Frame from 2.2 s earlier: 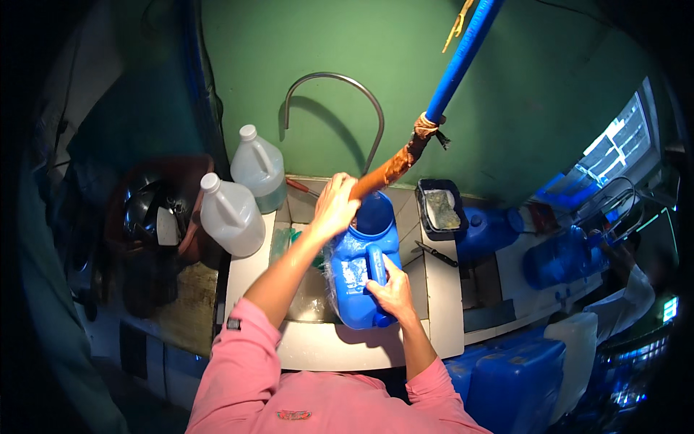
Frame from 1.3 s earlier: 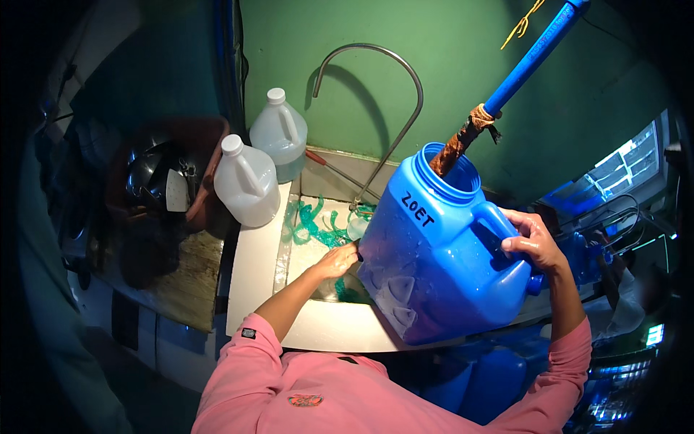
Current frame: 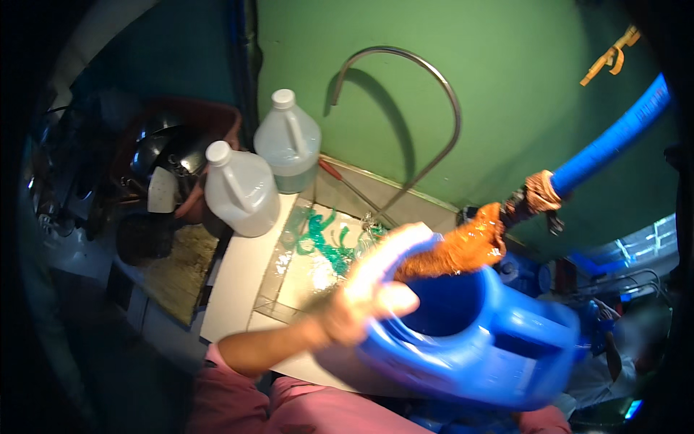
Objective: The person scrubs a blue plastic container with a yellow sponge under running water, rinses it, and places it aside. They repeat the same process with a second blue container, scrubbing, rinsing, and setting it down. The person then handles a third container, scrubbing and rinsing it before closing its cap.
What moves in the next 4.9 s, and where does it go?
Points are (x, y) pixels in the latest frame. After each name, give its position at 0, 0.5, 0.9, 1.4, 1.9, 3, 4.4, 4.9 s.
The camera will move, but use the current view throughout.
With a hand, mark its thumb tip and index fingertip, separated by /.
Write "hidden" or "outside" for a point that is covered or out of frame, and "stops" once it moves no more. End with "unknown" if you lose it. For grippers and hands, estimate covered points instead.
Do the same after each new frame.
blue plastic container marked ZOET: (472, 336) (468, 290) (463, 309) (465, 294) (425, 291) (381, 298) (379, 310) (446, 292)
blue hose with orange cloth filter: (472, 244) (472, 244) (472, 244) (472, 244) (472, 244) (437, 250) (458, 251) (488, 227)
left hand: (416, 296)/(431, 232) (382, 209)/(400, 177) (343, 247)/(364, 246) (355, 278)/(390, 274) (305, 258)/(324, 260) (364, 297)/(357, 264) (369, 279)/(351, 260) (459, 271)/(424, 224)
right hand: (481, 322)/(464, 326) (513, 335)/(494, 339) (580, 324)/(560, 335) (599, 320)/(599, 313) (562, 305)/(546, 309) (301, 239)/(317, 225) (362, 278)/(386, 269) (501, 307)/(480, 314)

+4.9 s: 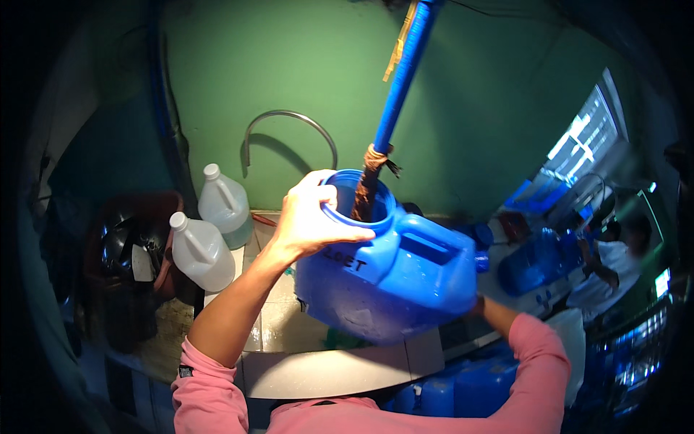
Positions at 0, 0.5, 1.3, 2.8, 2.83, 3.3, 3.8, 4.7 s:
blue plastic container marked ZOET: (385, 271) (434, 290) (397, 274) (369, 268) (362, 273) (329, 306) (325, 310) (388, 269)
blue hose with orange cloth filter: (365, 195) (365, 195) (365, 195) (365, 195) (365, 195) (365, 195) (326, 233) (356, 207)
left hand: (363, 237)/(325, 216) (381, 275)/(354, 245) (314, 214)/(320, 211) (276, 288)/(281, 287) (271, 288)/(272, 290) (319, 308)/(294, 301) (326, 303)/(308, 285) (359, 234)/(318, 215)
right hand: (449, 270)/(438, 285) (444, 292)/(432, 308) (463, 297)/(448, 310) (490, 248)/(481, 244) (480, 255)/(470, 257) (359, 251)/(361, 242) (298, 255)/(296, 258) (426, 275)/(419, 289)

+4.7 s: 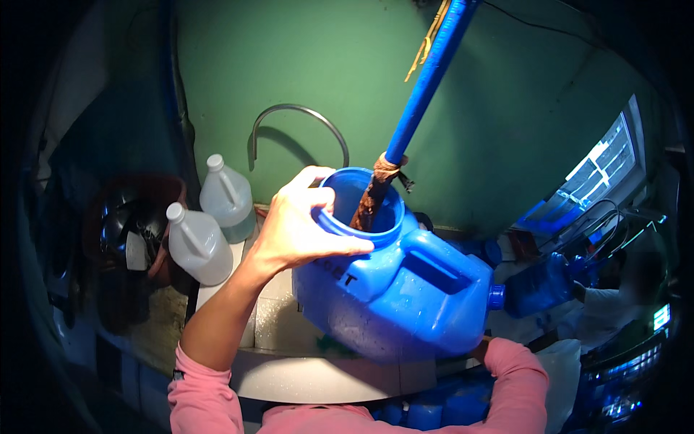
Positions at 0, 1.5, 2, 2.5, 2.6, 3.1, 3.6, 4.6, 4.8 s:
blue plastic container marked ZOET: (390, 282) (419, 284) (401, 286) (408, 336) (422, 344) (424, 319) (436, 319) (455, 327) (452, 325)
translucent white inner lid: hidden (323, 284) (323, 284) (323, 284) (323, 284) (323, 284) (323, 284) (309, 305) (296, 323)
left hand: (362, 250)/(319, 225) (322, 297)/(347, 287) (307, 300)/(330, 297) (414, 311)/(379, 265) (438, 317)/(410, 267) (358, 306)/(358, 305) (347, 305)/(347, 309) (321, 318)/(321, 308) (300, 331)/(302, 326)
right hand: (429, 289)/(420, 302) (564, 240)/(546, 219) (547, 261)/(537, 232) (540, 275)/(523, 251) (515, 301)/(508, 259) (484, 309)/(478, 276) (516, 309)/(518, 276) (524, 315)/(544, 284) (521, 313)/(542, 282)

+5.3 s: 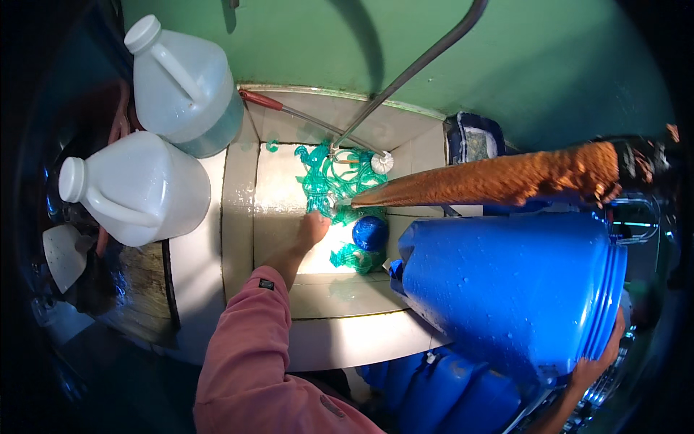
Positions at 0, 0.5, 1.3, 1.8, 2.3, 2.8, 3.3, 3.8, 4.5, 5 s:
blue plastic container marked ZOET: (510, 293) (522, 290) (537, 345) (539, 342) (546, 349) (512, 297) (527, 298) (509, 301) (507, 295) (541, 336)
translucent white inner lid: (318, 213) (343, 186) (604, 307) (612, 324) (606, 306) (606, 316) stops
round blue screw cap: (370, 233) (370, 233) (370, 233) (370, 233) (359, 235) (350, 236) (342, 237) (341, 188) (339, 218) (467, 292)
left hand: (324, 223)/(319, 219) (349, 200)/(351, 189) (557, 331)/(570, 315) (581, 345)/(596, 327) (570, 342)/(586, 321) (405, 275)/(422, 253) (339, 256)/(341, 253) (349, 201)/(345, 196) (330, 217)/(330, 208) (467, 213)/(470, 177)
right hand: (589, 326)/(618, 302) (581, 324)/(607, 295) (568, 328)/(592, 299) (572, 325)/(594, 301) (577, 334)/(595, 308) (584, 329)/(601, 304) (582, 366)/(610, 343) (574, 352)/(601, 322) (576, 329)/(599, 306) (571, 328)/(600, 305)

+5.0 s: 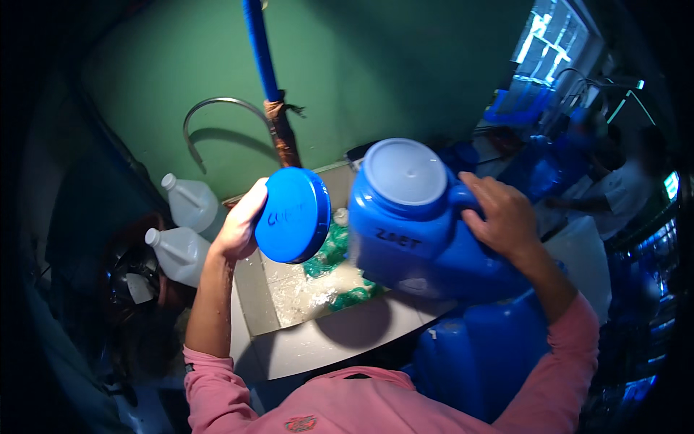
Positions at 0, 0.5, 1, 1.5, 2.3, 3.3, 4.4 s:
blue plastic container marked ZOET: (428, 233) (436, 236) (433, 241) (400, 243) (449, 226) (464, 217) (459, 212)
round blue screw cap: (293, 215) (394, 169) (358, 190) (335, 198) (398, 153) (447, 145) hidden
left hand: (260, 186)/(285, 179) (396, 137)/(375, 134) (403, 214)/(405, 168) (373, 243)/(382, 190) (416, 204)/(431, 165) (381, 195)/(377, 143) (298, 334)/(298, 327)
right hand: (465, 213)/(466, 175) (450, 212)/(456, 181) (435, 224)/(439, 197) (416, 230)/(416, 200) (469, 194)/(467, 163) (495, 180)/(496, 151) (467, 192)/(483, 197)

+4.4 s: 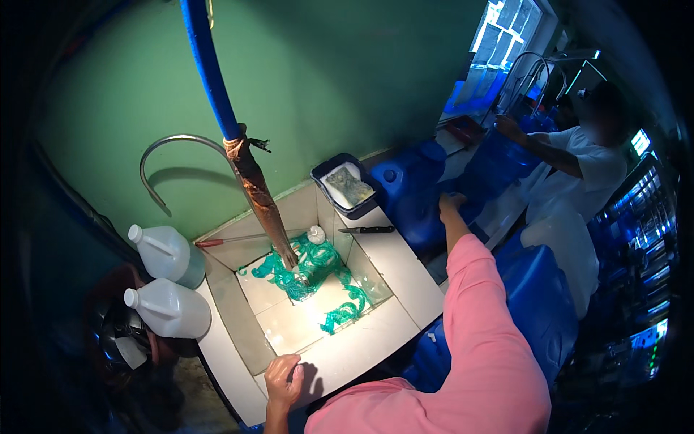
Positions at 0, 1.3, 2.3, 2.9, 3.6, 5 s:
blue plastic container with blue caps: (537, 309) (521, 326) (297, 294) (308, 302) (320, 300) (315, 302)
left hand: (300, 367)/(299, 360) (474, 359)/(463, 303) (269, 328)/(244, 312) (281, 332)/(268, 318) (278, 309)/(274, 313) (274, 308)/(278, 307)
right hand: (439, 191)/(455, 192) (550, 344)/(543, 341) (312, 280)/(322, 251) (308, 309)/(296, 289) (314, 303)/(308, 288) (289, 314)/(271, 298)

